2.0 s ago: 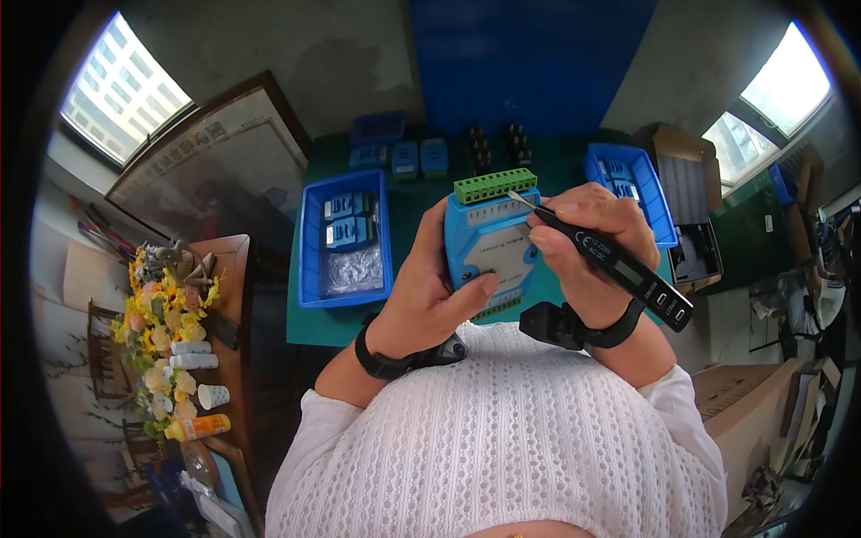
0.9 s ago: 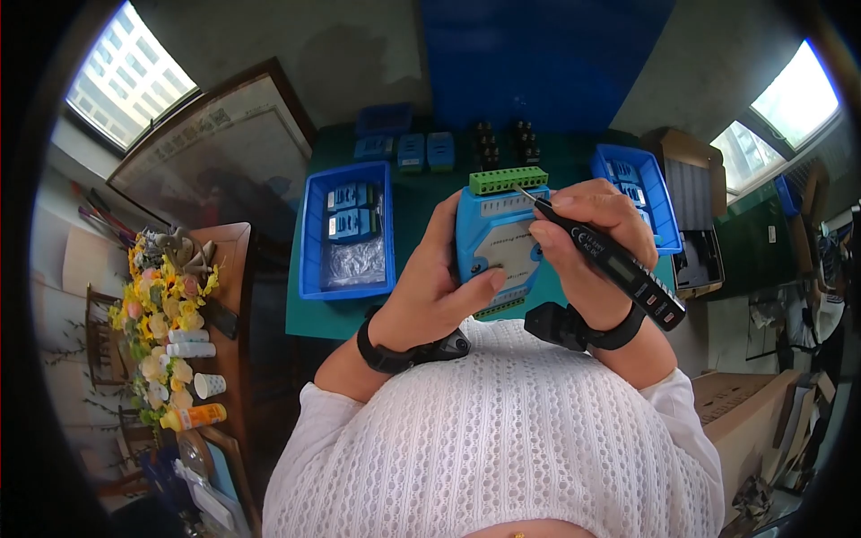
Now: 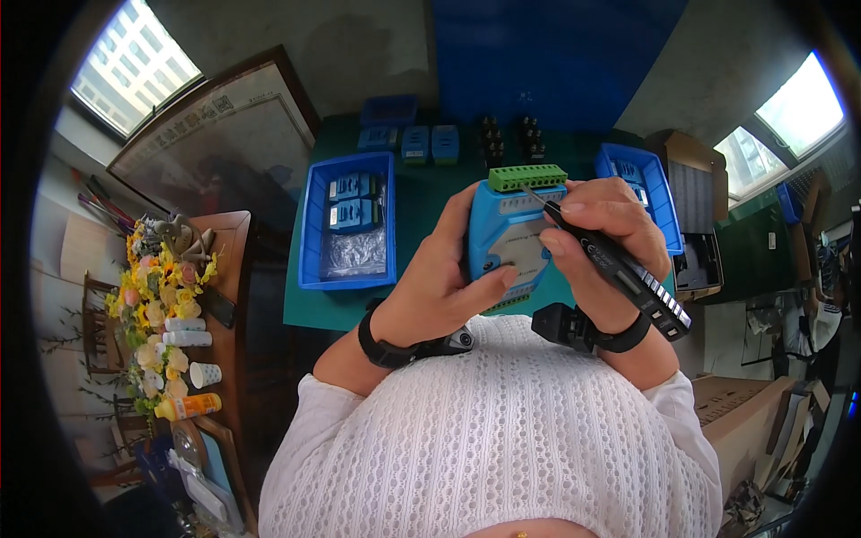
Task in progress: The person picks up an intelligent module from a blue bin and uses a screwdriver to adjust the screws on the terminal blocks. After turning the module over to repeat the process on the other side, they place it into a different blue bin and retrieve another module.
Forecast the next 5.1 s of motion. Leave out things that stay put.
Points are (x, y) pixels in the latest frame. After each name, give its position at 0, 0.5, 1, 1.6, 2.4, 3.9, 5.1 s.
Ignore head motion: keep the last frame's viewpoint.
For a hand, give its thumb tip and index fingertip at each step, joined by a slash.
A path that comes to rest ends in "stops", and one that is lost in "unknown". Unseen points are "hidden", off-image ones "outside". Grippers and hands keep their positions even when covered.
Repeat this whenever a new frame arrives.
black tester screwdriver: (619, 266) (605, 273) (617, 264) (615, 267) (690, 255) (681, 267) (667, 266)
left hand: (513, 274)/(494, 183) (511, 275)/(491, 181) (512, 273)/(494, 185) (511, 270)/(492, 184) (499, 258)/(513, 227) (491, 249)/(518, 228) (488, 246)/(519, 223)
right hand: (534, 234)/(567, 218) (530, 240)/(553, 222) (527, 239)/(564, 211) (523, 243)/(557, 218) (670, 262)/(624, 228) (648, 270)/(610, 244) (625, 270)/(596, 246)

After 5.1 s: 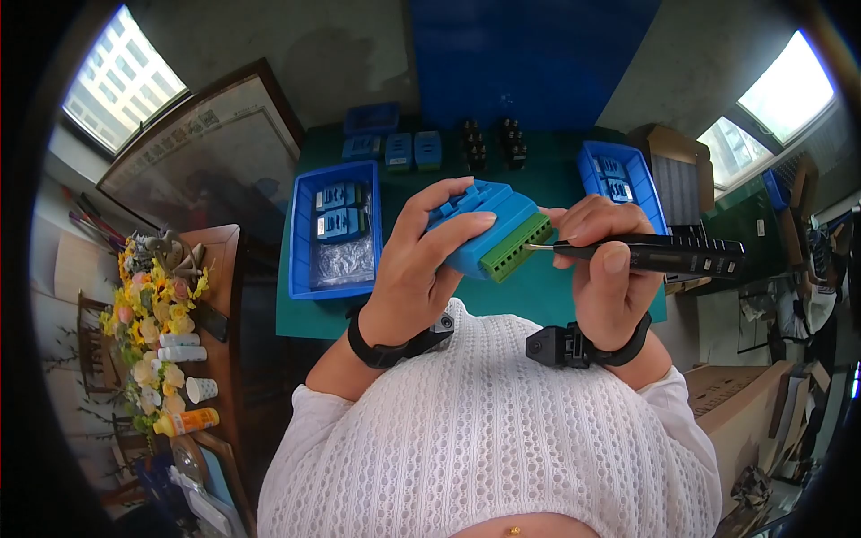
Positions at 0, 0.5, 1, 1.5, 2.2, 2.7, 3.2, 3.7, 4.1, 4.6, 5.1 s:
blue module with green terminal blocks: (492, 229) (490, 225) (489, 223) (486, 222) (484, 221) (465, 213) (456, 196) (454, 190) (451, 187) (453, 184) (476, 189)
black tester screwdriver: (643, 253) (634, 250) (628, 248) (620, 250) (613, 252) (639, 205) (612, 227) (611, 289) (593, 288) (584, 288) (604, 314)
left hand: (468, 245)/(496, 221) (467, 244)/(494, 218) (467, 241)/(495, 214) (463, 242)/(490, 212) (463, 239)/(489, 211) (449, 212)/(456, 179) (430, 211)/(443, 168) (428, 216)/(436, 148) (424, 212)/(433, 147) (427, 209)/(435, 143) (459, 217)/(455, 146)
right hand: (600, 258)/(571, 238) (591, 254)/(565, 238) (572, 257)/(555, 236) (558, 259)/(547, 242) (550, 262)/(542, 244) (628, 192)/(608, 184) (601, 221)/(576, 213) (573, 295)/(575, 261) (541, 281)/(551, 257) (525, 284)/(541, 257) (525, 305)/(568, 276)

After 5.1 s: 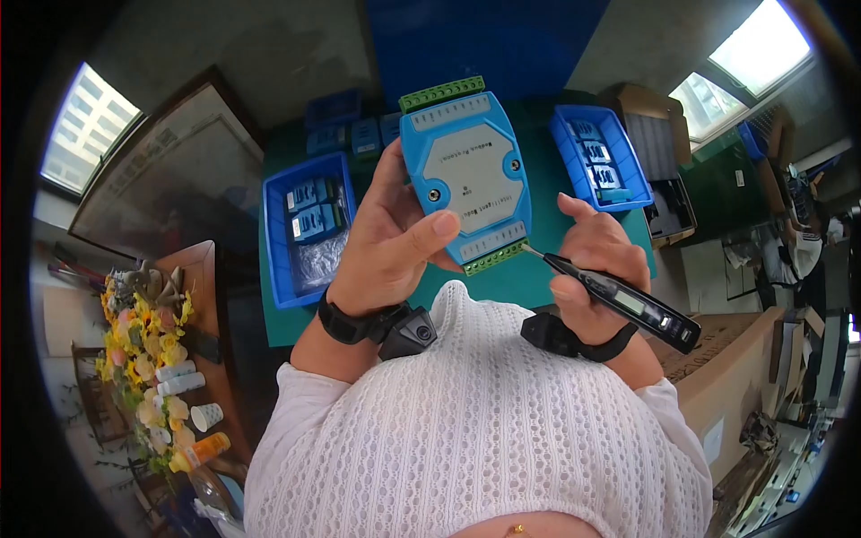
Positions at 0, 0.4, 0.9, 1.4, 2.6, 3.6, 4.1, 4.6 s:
blue module with green terminal blocks: (468, 176) (510, 172) (566, 168) (569, 165) (580, 169) (569, 164) stops
black tester screwdriver: (618, 296) (644, 281) (683, 272) (674, 253) (674, 258) (663, 258) (659, 260) (656, 262)
left hand: (457, 211)/(436, 129) (506, 203)/(471, 125) (575, 197)/(523, 123) (585, 198)/(523, 119) (596, 203)/(529, 124) (586, 196)/(520, 121) stops
right hand: (535, 295)/(576, 260) (571, 287)/(603, 251) (627, 260)/(648, 246) (618, 248)/(636, 235) (616, 266)/(638, 244) (602, 260)/(625, 242) (595, 268)/(623, 243) (596, 265)/(622, 250)

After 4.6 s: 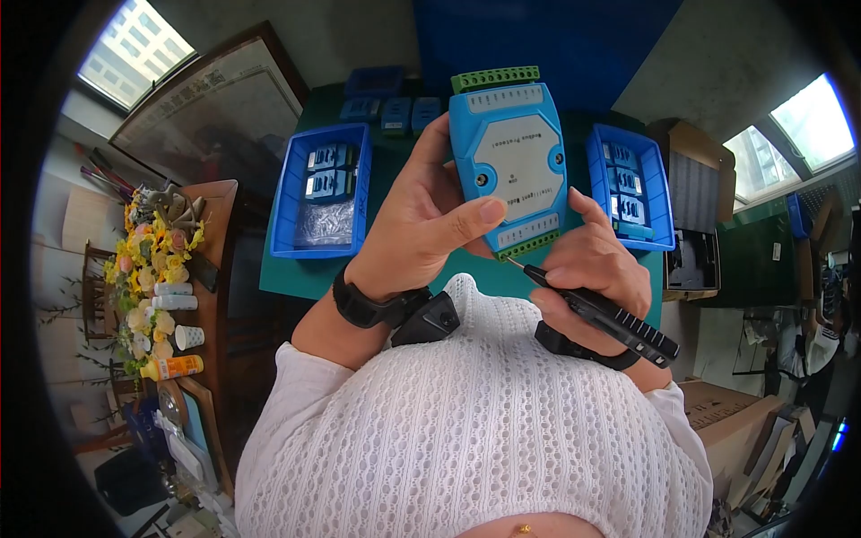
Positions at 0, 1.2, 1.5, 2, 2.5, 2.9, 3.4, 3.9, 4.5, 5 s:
black tester screwdriver: (600, 311) (640, 263) (639, 265) (638, 267) (636, 265) (627, 268) (621, 271) (618, 277) (614, 281) (607, 287)
left hand: (507, 200)/(477, 111) (458, 153)/(508, 162) (456, 152)/(507, 161) (456, 154)/(505, 160) (458, 151)/(504, 158) (458, 154)/(501, 160) (465, 155)/(504, 166) stops
right hand: (522, 291)/(555, 283) (595, 232)/(607, 228) (592, 232)/(605, 228) (588, 232)/(604, 229) (583, 234)/(602, 227) (571, 237)/(590, 232) (562, 241)/(581, 237) (560, 246)/(578, 239) (555, 251)/(575, 243) (546, 260)/(567, 252)

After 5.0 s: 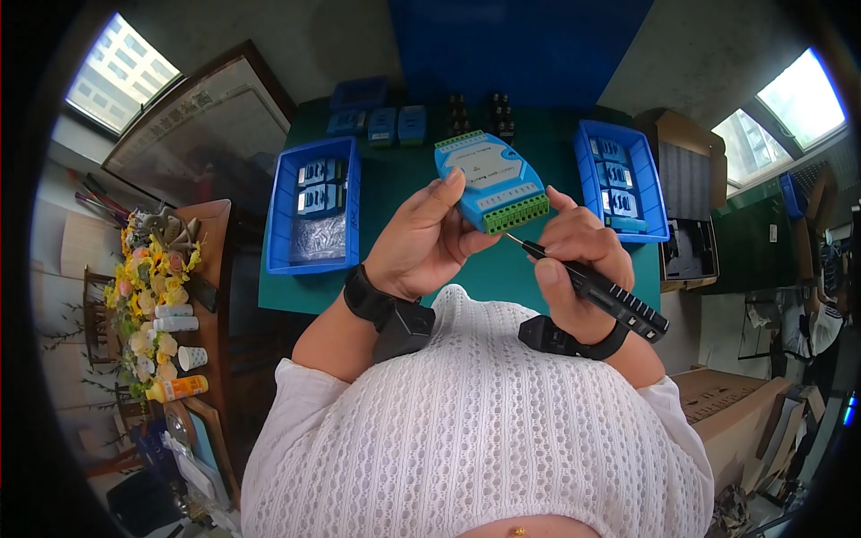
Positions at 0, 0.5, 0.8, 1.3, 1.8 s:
blue module with green terminal blocks: (491, 180) (489, 182) (468, 160) (459, 150) (452, 199)
black tester screwdriver: (593, 285) (583, 292) (629, 262) (639, 214) (594, 233)
left hand: (451, 166)/(487, 172) (449, 170)/(484, 173) (444, 171)/(456, 147) (455, 186)/(431, 126) (443, 221)/(440, 189)
right hand: (530, 263)/(550, 254) (518, 268)/(538, 259) (599, 246)/(601, 231) (624, 191)/(613, 179) (579, 221)/(579, 213)

